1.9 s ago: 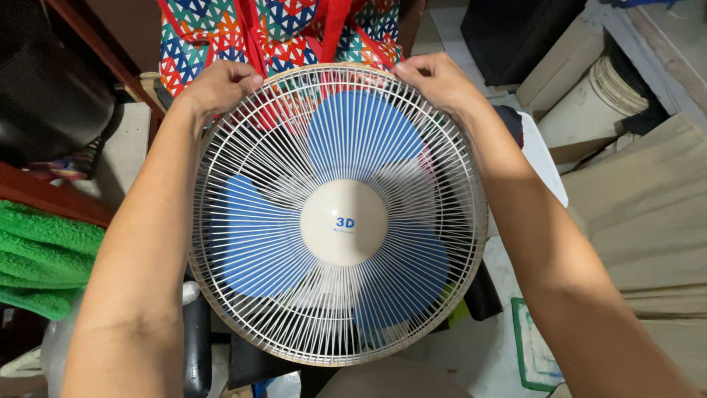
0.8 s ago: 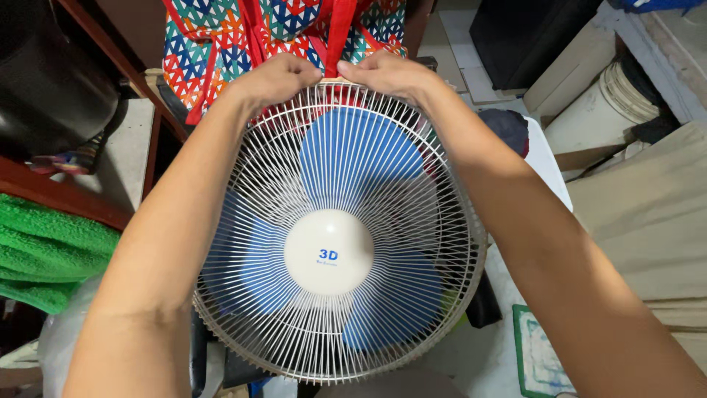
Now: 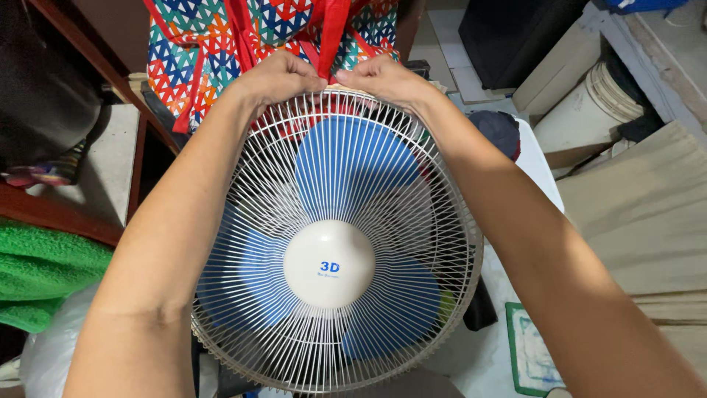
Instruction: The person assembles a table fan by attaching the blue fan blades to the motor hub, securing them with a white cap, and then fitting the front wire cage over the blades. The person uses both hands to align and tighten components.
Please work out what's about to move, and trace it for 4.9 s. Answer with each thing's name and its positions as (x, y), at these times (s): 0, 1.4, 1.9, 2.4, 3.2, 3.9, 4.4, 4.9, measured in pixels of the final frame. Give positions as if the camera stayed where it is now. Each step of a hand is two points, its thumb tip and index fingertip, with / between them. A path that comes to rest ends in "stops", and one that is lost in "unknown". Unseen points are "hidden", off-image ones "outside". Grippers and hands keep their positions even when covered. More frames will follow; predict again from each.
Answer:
table fan with white wire cage and blue blades: (331, 243) (333, 240) (323, 244) (324, 246) (327, 253) (325, 251) (319, 250) (316, 250)
left hand: (324, 86)/(320, 94) (331, 76)/(336, 83) (392, 102)/(387, 100) (461, 175)/(456, 166) (484, 214)/(472, 199) (466, 178)/(466, 164) (390, 112)/(385, 105) (392, 113)/(385, 109)
right hand: (340, 76)/(344, 95) (423, 111)/(424, 122) (465, 165)/(455, 160) (473, 188)/(470, 185) (489, 244)/(482, 238) (486, 243)/(473, 241) (458, 150)/(452, 144) (409, 119)/(412, 129)

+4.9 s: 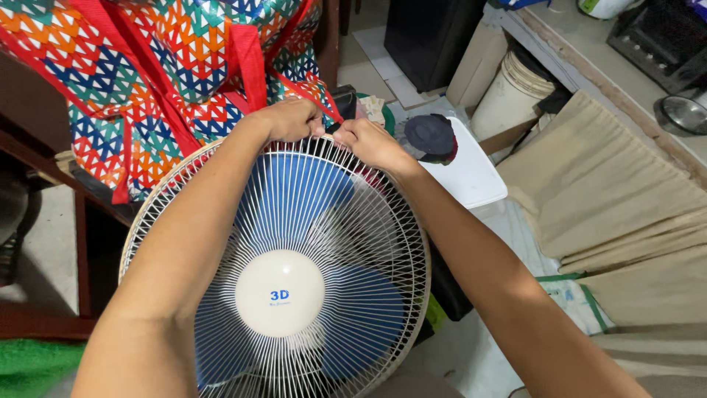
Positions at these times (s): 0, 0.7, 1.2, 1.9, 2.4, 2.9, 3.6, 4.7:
table fan with white wire cage and blue blades: (276, 276) (299, 266) (293, 273) (284, 279) (284, 275) (286, 269) (289, 266) (282, 252)
left hand: (321, 131)/(314, 129) (264, 119)/(263, 120) (262, 118)/(263, 124) (271, 122)/(263, 129) (271, 115)/(259, 125) (189, 149)/(193, 153) (194, 145)/(194, 154) (357, 287)/(342, 220)
right hand: (335, 134)/(342, 141) (362, 134)/(362, 143) (291, 111)/(290, 119) (272, 121)/(294, 137) (277, 111)/(289, 124) (303, 117)/(311, 126) (335, 124)/(330, 123) (449, 243)/(416, 243)

